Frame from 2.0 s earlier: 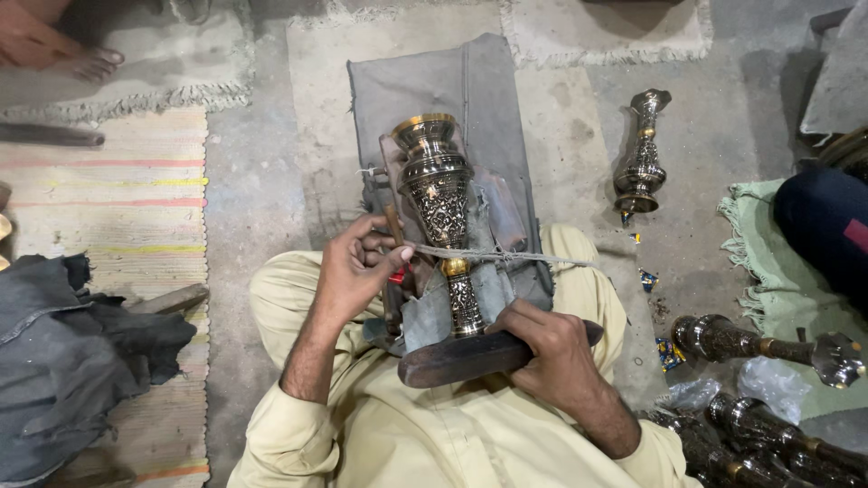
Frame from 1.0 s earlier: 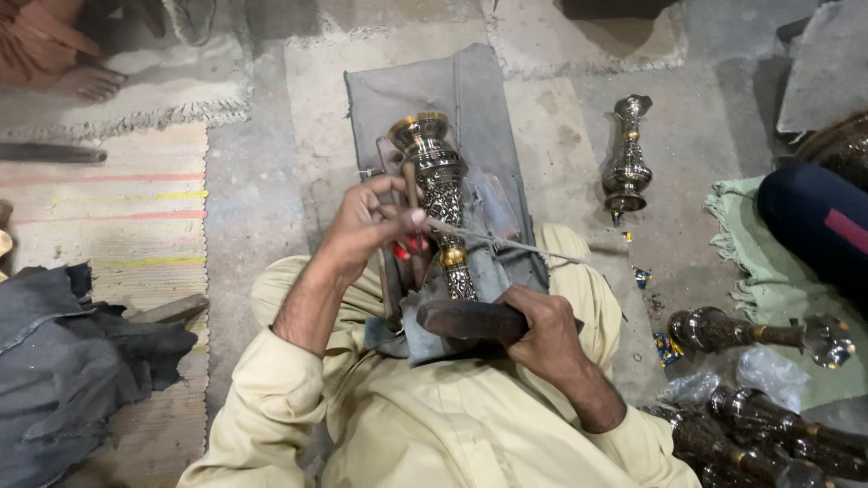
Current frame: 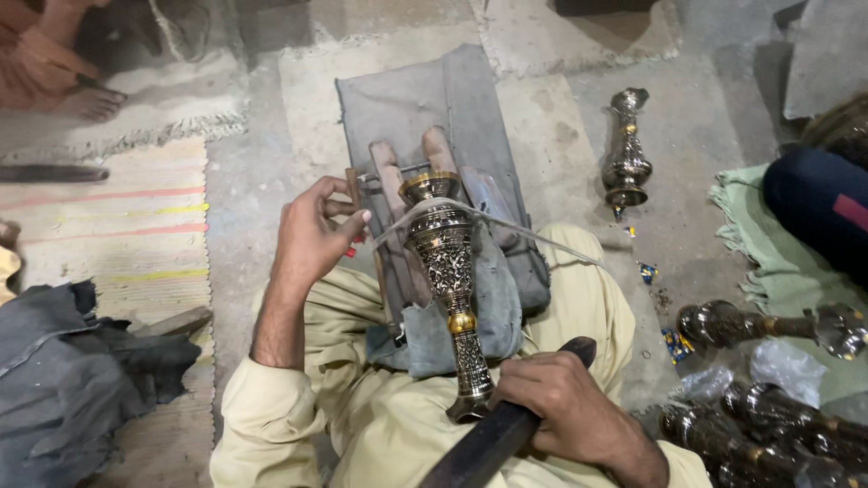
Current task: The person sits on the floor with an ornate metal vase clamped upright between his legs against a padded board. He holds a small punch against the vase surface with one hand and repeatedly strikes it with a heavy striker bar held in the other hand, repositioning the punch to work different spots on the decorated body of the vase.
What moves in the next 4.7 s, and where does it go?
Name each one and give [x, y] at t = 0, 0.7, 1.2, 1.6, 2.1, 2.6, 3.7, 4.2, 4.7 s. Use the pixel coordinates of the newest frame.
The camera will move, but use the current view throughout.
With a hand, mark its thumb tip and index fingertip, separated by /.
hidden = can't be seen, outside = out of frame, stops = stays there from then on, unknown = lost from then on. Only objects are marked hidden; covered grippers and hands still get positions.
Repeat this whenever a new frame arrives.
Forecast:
small metal punch: [355, 198] [405, 152] [423, 167] [425, 166] [422, 170] [425, 164] [437, 149] stops
dark heavy striker bar: [502, 427] [546, 297] [568, 177] [565, 116] [572, 114] [558, 101] [554, 119] [592, 121] [582, 97]
left hand: [366, 216]/[356, 192] [416, 169]/[407, 138] [429, 180]/[422, 147] [431, 175]/[423, 146] [434, 166]/[434, 142] [429, 171]/[428, 142] [441, 161]/[438, 128] [445, 165]/[444, 129] [443, 169]/[441, 132]
right hand: [515, 423]/[506, 399] [516, 327]/[526, 319] [570, 205]/[569, 177] [574, 116]/[558, 96] [572, 123]/[558, 98] [573, 114]/[571, 94] [559, 143]/[574, 115] [598, 125]/[586, 104] [595, 116]/[595, 92]

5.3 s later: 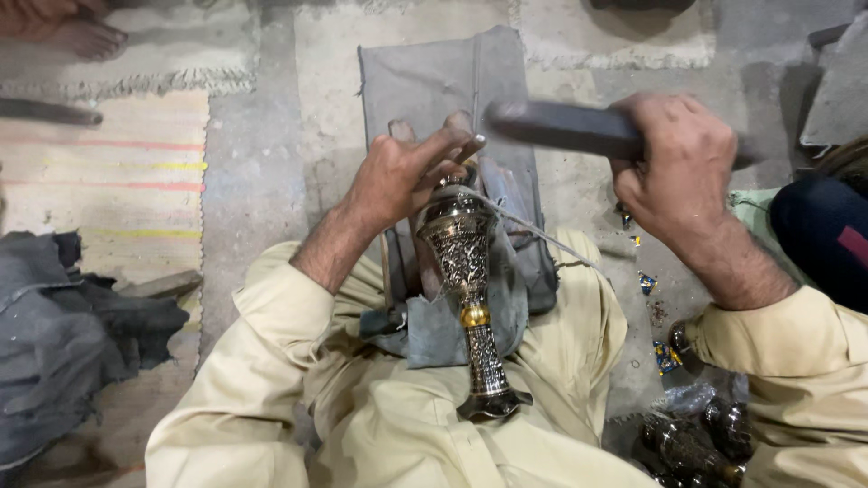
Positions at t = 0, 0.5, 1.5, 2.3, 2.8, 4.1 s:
small metal punch: [467, 152] [461, 139] [483, 153] [481, 160] [484, 161] [494, 162]
dark heavy striker bar: [621, 136] [641, 100] [614, 146] [598, 162] [625, 165] [595, 185]
left hand: [466, 173]/[470, 134] [461, 158]/[462, 117] [472, 175]/[480, 143] [469, 175]/[482, 151] [468, 177]/[485, 154] [480, 179]/[490, 152]
right hand: [627, 146]/[622, 121] [635, 125]/[656, 93] [615, 163]/[624, 141] [608, 183]/[613, 150] [602, 173]/[626, 155] [595, 195]/[599, 172]

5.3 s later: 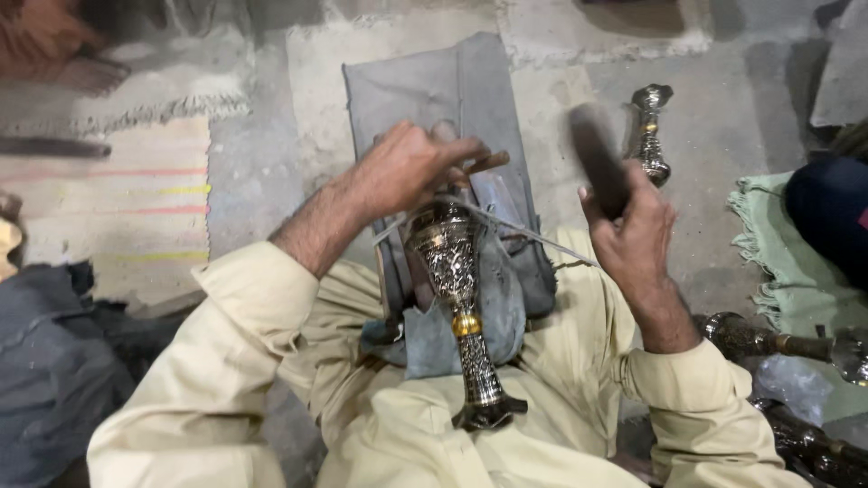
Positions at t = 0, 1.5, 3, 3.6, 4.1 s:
small metal punch: [483, 164] [487, 169] [482, 164] [412, 239] [449, 278]
dark heavy striker bar: [606, 176] [597, 180] [609, 165] [549, 358] [509, 431]
left hand: [457, 183]/[484, 152] [468, 184]/[482, 158] [467, 186]/[478, 155] [433, 246]/[419, 230] [474, 283]/[453, 271]
right hand: [587, 193]/[608, 175] [574, 197]/[591, 185] [586, 189]/[617, 162] [525, 403]/[508, 346] [507, 432]/[488, 403]

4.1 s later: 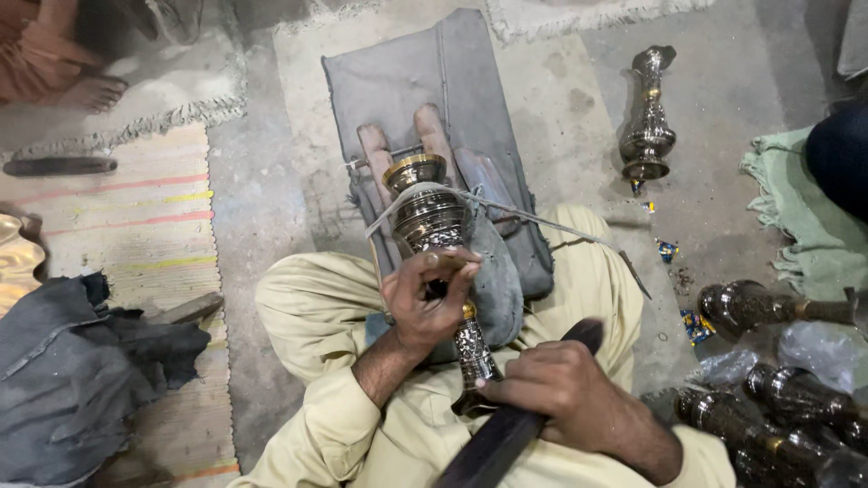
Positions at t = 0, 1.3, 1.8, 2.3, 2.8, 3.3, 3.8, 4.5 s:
small metal punch: [441, 260] [415, 155] [410, 156] [417, 152] [415, 152] [413, 145] [433, 143] [434, 143]
dark heavy striker bar: [515, 418] [574, 127] [571, 105] [550, 83] [587, 105] [591, 95] [575, 107] [583, 103]
left hand: [469, 263]/[445, 253] [416, 168]/[407, 140] [414, 163]/[406, 141] [410, 171]/[410, 135] [413, 166]/[411, 134] [417, 159]/[409, 126] [433, 163]/[427, 130] [438, 159]/[439, 109]
right hand: [514, 418]/[492, 389] [572, 128]/[581, 113] [564, 100]/[546, 84] [560, 99]/[563, 69] [572, 98]/[557, 88] [579, 90]/[561, 79] [573, 112]/[572, 86] [587, 114]/[575, 88]

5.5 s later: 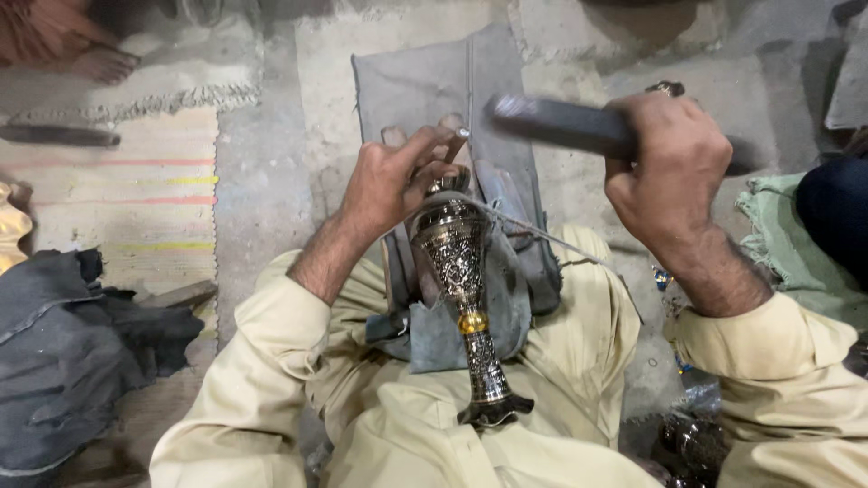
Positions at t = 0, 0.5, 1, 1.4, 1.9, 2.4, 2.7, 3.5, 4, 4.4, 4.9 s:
small metal punch: [456, 146] [473, 150] [480, 155] [481, 155] [482, 156] [480, 158] [474, 147] [491, 159] stops
dark heavy striker bar: [618, 136] [603, 145] [608, 157] [608, 159] [624, 144] [628, 147] [620, 158] [608, 165] [639, 139] [611, 158] [627, 155]
left hand: [454, 166]/[457, 119] [469, 168]/[475, 140] [471, 170]/[471, 137] [473, 171]/[483, 139] [466, 176]/[476, 143] [464, 182]/[479, 148] [464, 169]/[470, 135] [479, 178]/[486, 145] [479, 178]/[484, 148] [478, 179]/[480, 149] [477, 181]/[489, 152]
right hand: [622, 141]/[621, 115] [602, 159]/[606, 132] [612, 164]/[610, 139] [611, 163]/[607, 138] [597, 159]/[623, 136] [607, 165]/[628, 134] [616, 153]/[626, 126] [608, 176]/[609, 150] [601, 165]/[623, 137] [590, 170]/[614, 149] [594, 176]/[616, 155]

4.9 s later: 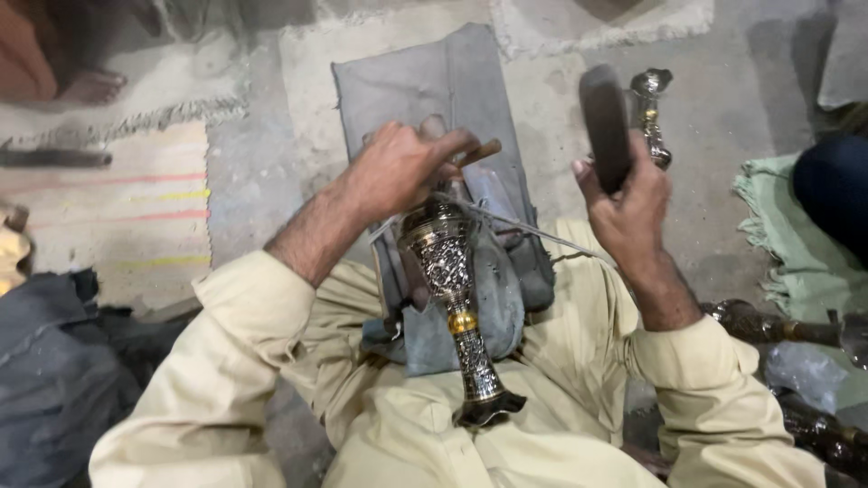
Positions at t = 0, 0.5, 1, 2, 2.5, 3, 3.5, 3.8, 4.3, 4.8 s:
small metal punch: [477, 153] [467, 145] [468, 146] [482, 153] [485, 153] [483, 153] [478, 145] [402, 150] [461, 255] [441, 261]
dark heavy striker bar: [610, 142] [615, 134] [582, 151] [587, 165] [589, 156] [609, 150] [599, 140] [583, 202] [548, 377] [491, 382]
left hand: [462, 177]/[472, 147] [460, 167]/[463, 130] [464, 170]/[466, 137] [475, 173]/[476, 140] [474, 171]/[478, 139] [471, 175]/[473, 148] [470, 170]/[473, 137] [419, 167]/[408, 125] [490, 260]/[472, 242] [470, 263]/[451, 247]
right hand: [579, 166]/[600, 142] [593, 165]/[617, 134] [567, 181]/[586, 155] [588, 172]/[589, 151] [579, 173]/[595, 156] [581, 176]/[603, 152] [591, 162]/[604, 140] [562, 232]/[564, 209] [539, 422]/[501, 372] [500, 424]/[491, 377]

